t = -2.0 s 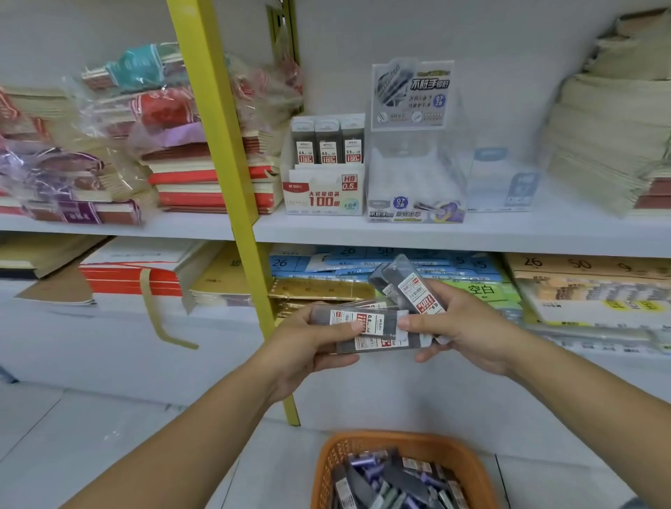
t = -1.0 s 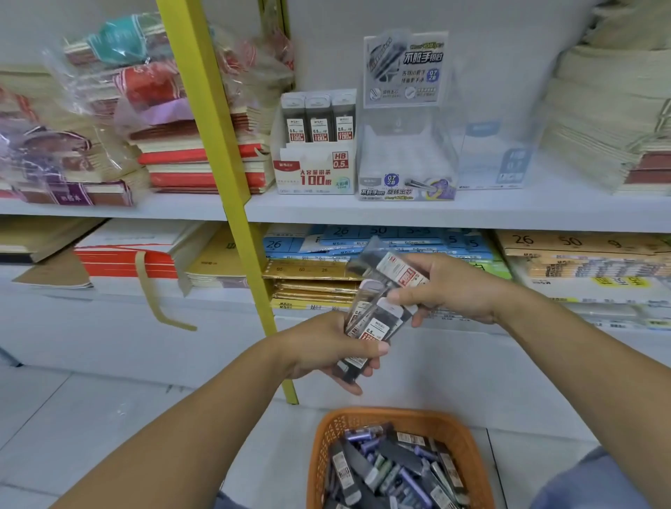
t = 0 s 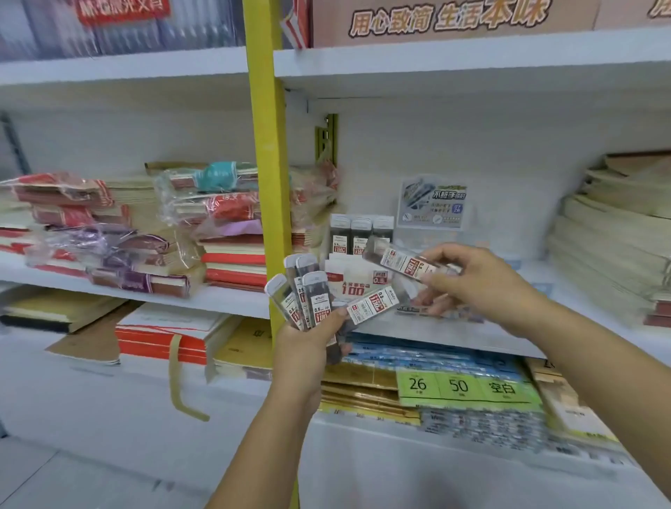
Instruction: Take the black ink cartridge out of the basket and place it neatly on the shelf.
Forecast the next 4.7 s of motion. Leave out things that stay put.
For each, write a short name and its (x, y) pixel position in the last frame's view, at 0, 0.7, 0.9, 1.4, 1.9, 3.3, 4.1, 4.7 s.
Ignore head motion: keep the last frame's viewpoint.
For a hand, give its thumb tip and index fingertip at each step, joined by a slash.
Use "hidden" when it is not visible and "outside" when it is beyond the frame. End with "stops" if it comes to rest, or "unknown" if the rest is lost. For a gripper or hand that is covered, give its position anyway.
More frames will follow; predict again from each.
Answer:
bunch of black lead refill cases: (309, 304) (268, 290) (262, 292) (266, 291) (279, 290) (276, 293) (270, 290) (278, 293)
black lead refill case: (407, 263) (380, 228) (382, 231) (374, 245) stops
black lead refill case: (372, 304) (327, 278) (323, 283) (329, 276) (339, 222) hidden hidden hidden
black lead refill case: hidden hidden hidden hidden hidden (341, 223) (332, 248) (331, 244)
left hand: (342, 310)/(336, 301) (302, 288)/(291, 284) (297, 291)/(288, 288) (303, 286)/(290, 282) (306, 291)/(300, 289) (288, 288)/(299, 286) (282, 289)/(291, 286) (293, 294)/(299, 289)
right hand: (419, 278)/(410, 267) (381, 214)/(379, 198) (383, 218)/(379, 202) (384, 227)/(373, 216) (343, 210)/(336, 200) (356, 201)/(358, 194) (332, 240)/(328, 229) (338, 221)/(335, 202)

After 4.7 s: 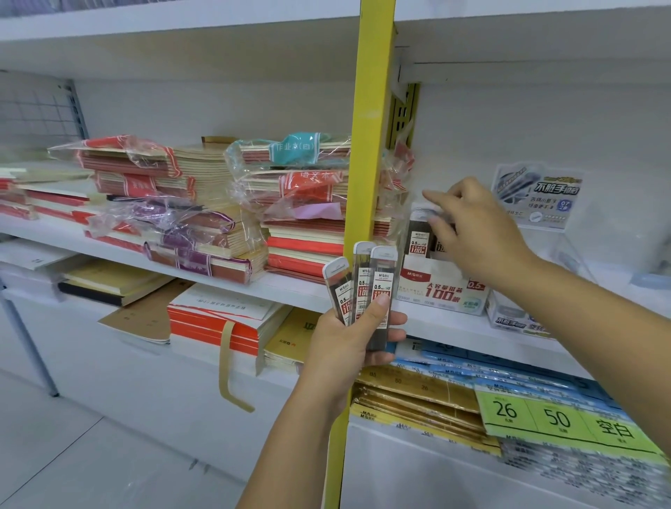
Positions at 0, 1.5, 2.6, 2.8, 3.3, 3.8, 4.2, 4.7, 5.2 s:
bunch of black lead refill cases: (364, 291) (366, 295) (367, 294) (368, 292) (472, 220) (449, 244) stops
left hand: (387, 295)/(386, 288) (379, 293)/(378, 286) (377, 296)/(379, 294) (376, 293)/(383, 300) (422, 292)/(412, 264) (435, 324)/(420, 265) (433, 334)/(424, 281) outside outside
right hand: (431, 211)/(425, 189) (439, 217)/(433, 198) (423, 219)/(424, 202) (434, 216)/(430, 200) (486, 194)/(489, 180) (449, 227)/(448, 213) (492, 221)/(482, 194) outside outside

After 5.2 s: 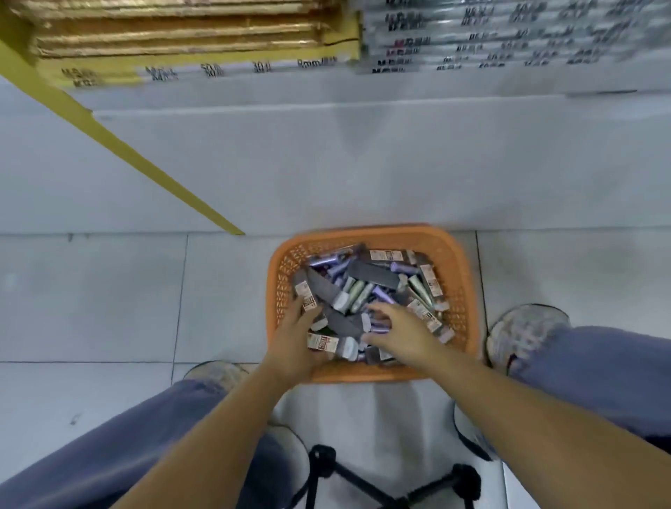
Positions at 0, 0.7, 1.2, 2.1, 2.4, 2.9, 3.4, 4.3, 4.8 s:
bunch of black lead refill cases: (327, 344) (336, 338) (343, 330) (351, 239) hidden hidden hidden hidden hidden
left hand: (332, 353)/(317, 303) (333, 364)/(326, 327) (343, 353)/(336, 325) (382, 271)/(386, 232) unknown
right hand: (360, 334)/(366, 303) (350, 344)/(350, 320) (353, 323)/(358, 307) (376, 170)/(322, 115) unknown

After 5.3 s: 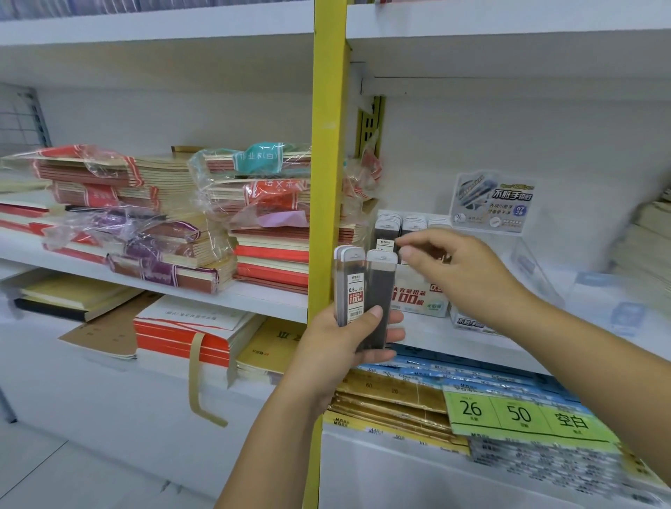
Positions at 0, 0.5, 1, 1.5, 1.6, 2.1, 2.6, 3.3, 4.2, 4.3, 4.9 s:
bunch of black lead refill cases: (362, 296) (354, 296) (341, 287) (354, 291) (362, 290) (351, 294) (354, 293) (422, 257) (414, 247) stops
black lead refill case: hidden (410, 289) (423, 224) (412, 245) (413, 247) hidden hidden hidden hidden hidden hidden
black lead refill case: hidden hidden hidden hidden hidden (425, 228) (414, 240) (415, 234) hidden hidden hidden
left hand: (376, 306)/(379, 289) (381, 313)/(390, 301) (360, 292)/(363, 302) (370, 298)/(379, 290) (377, 300)/(387, 291) (367, 302)/(382, 306) (366, 298)/(377, 307) (416, 305)/(391, 265) (411, 320)/(411, 274) (416, 336)/(421, 298) outside
right hand: (401, 248)/(391, 240) (404, 259)/(408, 254) (424, 206)/(433, 186) (419, 236)/(414, 210) (407, 242)/(395, 225) (440, 199)/(438, 202) (411, 221)/(416, 208) (442, 219)/(452, 209) (464, 220)/(452, 207) (495, 236)/(482, 226) outside

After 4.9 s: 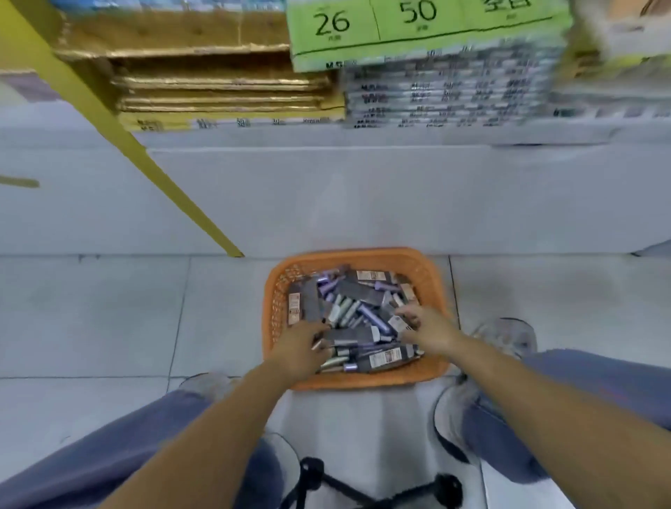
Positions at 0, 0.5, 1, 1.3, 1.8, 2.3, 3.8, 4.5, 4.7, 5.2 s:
bunch of black lead refill cases: (384, 358) (384, 358) (375, 350) (371, 350) (370, 353) (374, 289) hidden hidden hidden hidden
left hand: (330, 347)/(329, 331) (343, 349)/(339, 320) (335, 339)/(335, 328) (341, 349)/(344, 341) (339, 347)/(345, 340) (353, 317)/(358, 280) outside unknown
right hand: (396, 337)/(392, 314) (385, 364)/(387, 330) (389, 358)/(386, 344) (384, 372)/(378, 353) (376, 378)/(373, 358) (376, 289)/(369, 277) unknown

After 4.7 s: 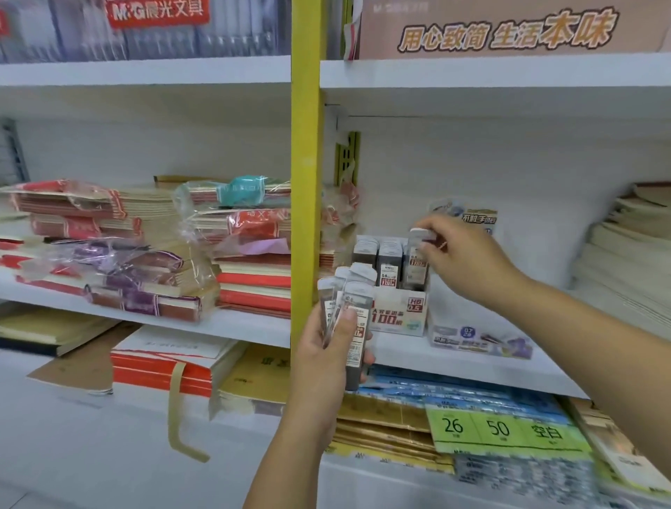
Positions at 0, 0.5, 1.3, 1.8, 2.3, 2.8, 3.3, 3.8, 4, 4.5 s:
bunch of black lead refill cases: (349, 324) (365, 327) (349, 312) (351, 313) (341, 320) (309, 320) (323, 322) (326, 321) (314, 332) (315, 331)
black lead refill case: hidden hidden (426, 254) (417, 271) (404, 268) (404, 268) (404, 268) (404, 268) (404, 268) hidden
black lead refill case: hidden hidden hidden hidden (367, 317) (361, 270) (362, 274) (362, 262) hidden hidden
black lead refill case: hidden hidden hidden hidden hidden hidden hidden (347, 319) (386, 250) (362, 281)
left hand: (354, 311)/(359, 300) (375, 311)/(374, 300) (349, 309)/(358, 295) (351, 313)/(356, 298) (348, 316)/(356, 301) (313, 314)/(321, 296) (325, 316)/(334, 304) (342, 323)/(349, 312) (320, 321)/(330, 309) (319, 320)/(328, 306)
right hand: (416, 243)/(409, 232) (421, 254)/(415, 252) (425, 233)/(427, 220) (418, 250)/(415, 238) (373, 286)/(372, 275) (358, 248)/(359, 234) (371, 250)/(370, 234) (360, 288)/(362, 279) (405, 229)/(410, 225) (367, 264)/(367, 250)

